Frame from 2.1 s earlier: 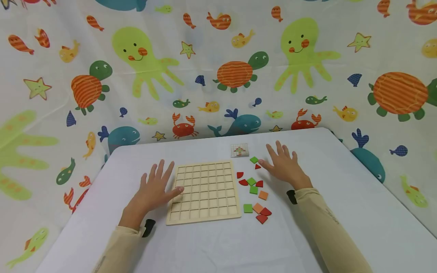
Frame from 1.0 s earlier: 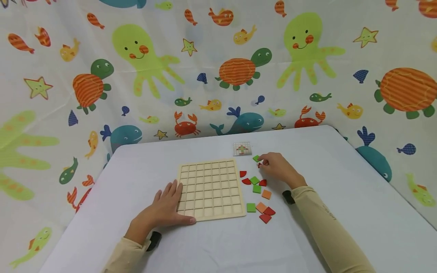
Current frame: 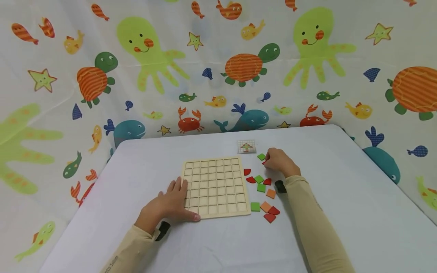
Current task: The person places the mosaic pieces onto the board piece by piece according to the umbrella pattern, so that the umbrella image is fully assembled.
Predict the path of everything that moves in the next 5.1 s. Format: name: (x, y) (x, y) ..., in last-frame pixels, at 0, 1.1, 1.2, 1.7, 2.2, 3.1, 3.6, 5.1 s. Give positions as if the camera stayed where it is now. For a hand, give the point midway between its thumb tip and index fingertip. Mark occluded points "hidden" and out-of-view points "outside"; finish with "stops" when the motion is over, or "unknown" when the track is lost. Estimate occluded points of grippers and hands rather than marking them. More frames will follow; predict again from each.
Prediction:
red triangle tile: (264, 162) (246, 153) (243, 152) (227, 154) (217, 160) (211, 170) stops
right hand: (263, 164) (244, 151) (240, 150) (223, 152) (213, 158) (206, 168) (205, 172) (228, 141)

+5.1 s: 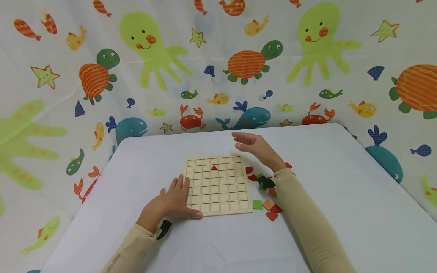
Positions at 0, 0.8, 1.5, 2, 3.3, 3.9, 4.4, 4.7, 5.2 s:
red quarter-circle tile: (289, 165) (289, 165) (286, 163) (280, 155) (245, 150) (216, 158) (207, 171) (207, 174) (206, 175)
right hand: (230, 139) (282, 159) (282, 165) (275, 153) (242, 146) (213, 156) (204, 169) (203, 172) (203, 173)

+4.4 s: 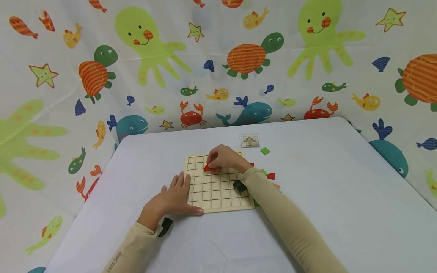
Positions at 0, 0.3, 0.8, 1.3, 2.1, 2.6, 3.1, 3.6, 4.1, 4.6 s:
right hand: (204, 166) (203, 169) (203, 170) (202, 171) (218, 151) (245, 138) (258, 144) (259, 149) stops

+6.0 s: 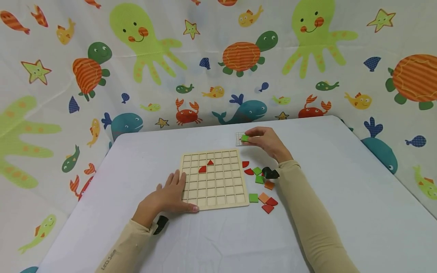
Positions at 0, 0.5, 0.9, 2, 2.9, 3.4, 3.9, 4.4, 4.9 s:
green square tile: (244, 138) (228, 140) (217, 146) (210, 168) (213, 165) stops
right hand: (244, 136) (226, 138) (215, 144) (206, 165) (209, 163) (210, 162) (218, 151) (233, 142) (242, 145)

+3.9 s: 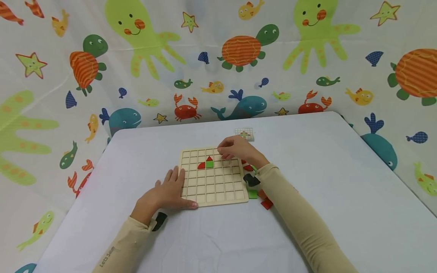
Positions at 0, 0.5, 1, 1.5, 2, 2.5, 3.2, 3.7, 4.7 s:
red quarter-circle tile: (244, 162) (244, 162) (244, 162) (244, 162) (244, 160) (244, 160) (244, 155) (244, 149) (239, 142)
right hand: (214, 150) (230, 141) (240, 144) (240, 156) (240, 160) (240, 161) (240, 157) (239, 147) (232, 142)

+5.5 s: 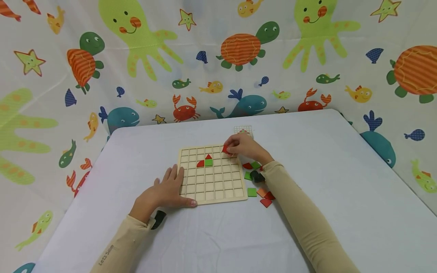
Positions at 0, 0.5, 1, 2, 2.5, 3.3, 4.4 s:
red quarter-circle tile: (226, 149) (220, 156) (220, 164) stops
right hand: (222, 149) (216, 156) (217, 162) (218, 164) (225, 155) (237, 153) (246, 163)

